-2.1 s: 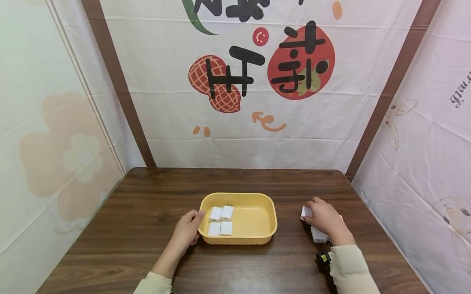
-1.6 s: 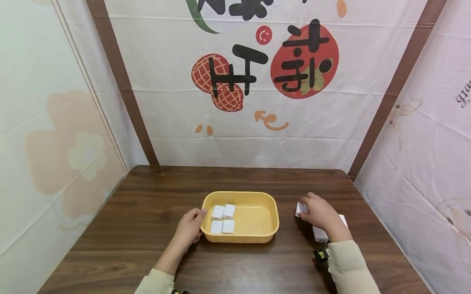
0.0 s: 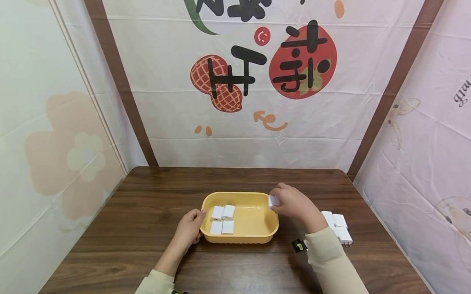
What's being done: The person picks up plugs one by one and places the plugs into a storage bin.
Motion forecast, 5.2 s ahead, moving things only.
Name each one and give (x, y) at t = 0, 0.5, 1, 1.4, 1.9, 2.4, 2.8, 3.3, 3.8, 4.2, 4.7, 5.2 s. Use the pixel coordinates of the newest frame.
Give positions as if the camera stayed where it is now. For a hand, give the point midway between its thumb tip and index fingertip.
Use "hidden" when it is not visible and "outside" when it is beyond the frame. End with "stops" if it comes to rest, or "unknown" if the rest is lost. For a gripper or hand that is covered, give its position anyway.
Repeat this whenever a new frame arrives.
white charger plug: (274, 201) (266, 202) (261, 203) (255, 204) (250, 206) (247, 208) (245, 209) (244, 211) stops
right hand: (261, 202) (253, 203) (247, 204) (243, 205) (237, 207) (235, 209) (234, 210) stops

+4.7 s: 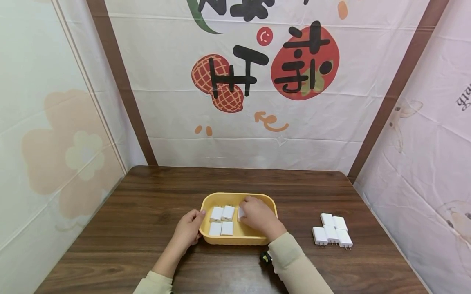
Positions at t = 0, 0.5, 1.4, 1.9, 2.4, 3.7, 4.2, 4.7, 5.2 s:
right hand: (231, 213) (232, 213) (230, 210) (231, 206) (232, 205) (262, 210) (274, 213) (284, 218) (293, 222)

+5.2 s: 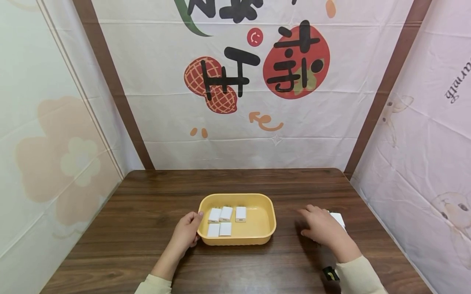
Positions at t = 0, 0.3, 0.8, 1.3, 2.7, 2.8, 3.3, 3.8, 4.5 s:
white charger plug: (316, 232) (316, 232) (316, 232) (314, 231) (308, 225) (306, 223) (299, 219) (290, 214) (274, 211)
right hand: (290, 221) (294, 224) (299, 228) (302, 231) (295, 225) (293, 223) (285, 219) (277, 214) (260, 212)

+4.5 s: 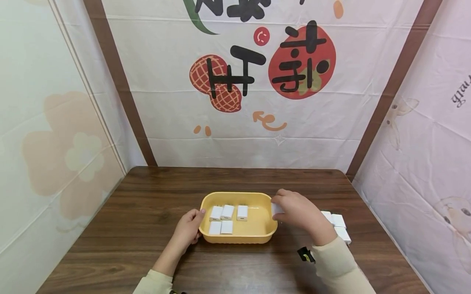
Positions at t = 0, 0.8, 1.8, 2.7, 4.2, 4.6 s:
white charger plug: (277, 210) (263, 213) (251, 217) (244, 224) (241, 227) (240, 228)
right hand: (262, 211) (249, 215) (237, 220) (232, 227) stops

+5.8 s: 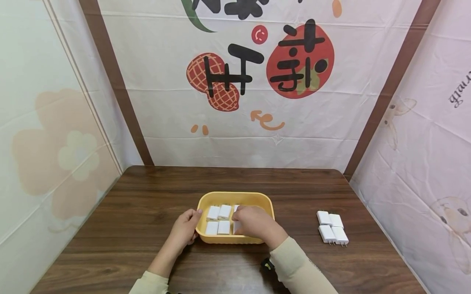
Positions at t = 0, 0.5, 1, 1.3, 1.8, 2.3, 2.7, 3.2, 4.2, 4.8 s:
right hand: (227, 229) (229, 221) (242, 211) (254, 209) (274, 210) (292, 213) (299, 215) (307, 219) stops

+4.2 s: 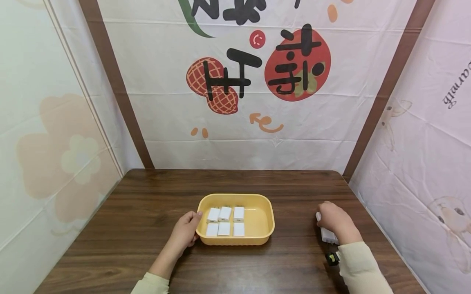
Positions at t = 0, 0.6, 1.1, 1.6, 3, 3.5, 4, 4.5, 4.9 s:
white charger plug: (319, 216) (317, 215) (317, 217) (312, 211) (287, 203) (277, 203) (269, 203) (263, 206) (259, 208)
right hand: (309, 220) (307, 220) (306, 218) (301, 212) (274, 204) (265, 204) (256, 204) (251, 207) (247, 210)

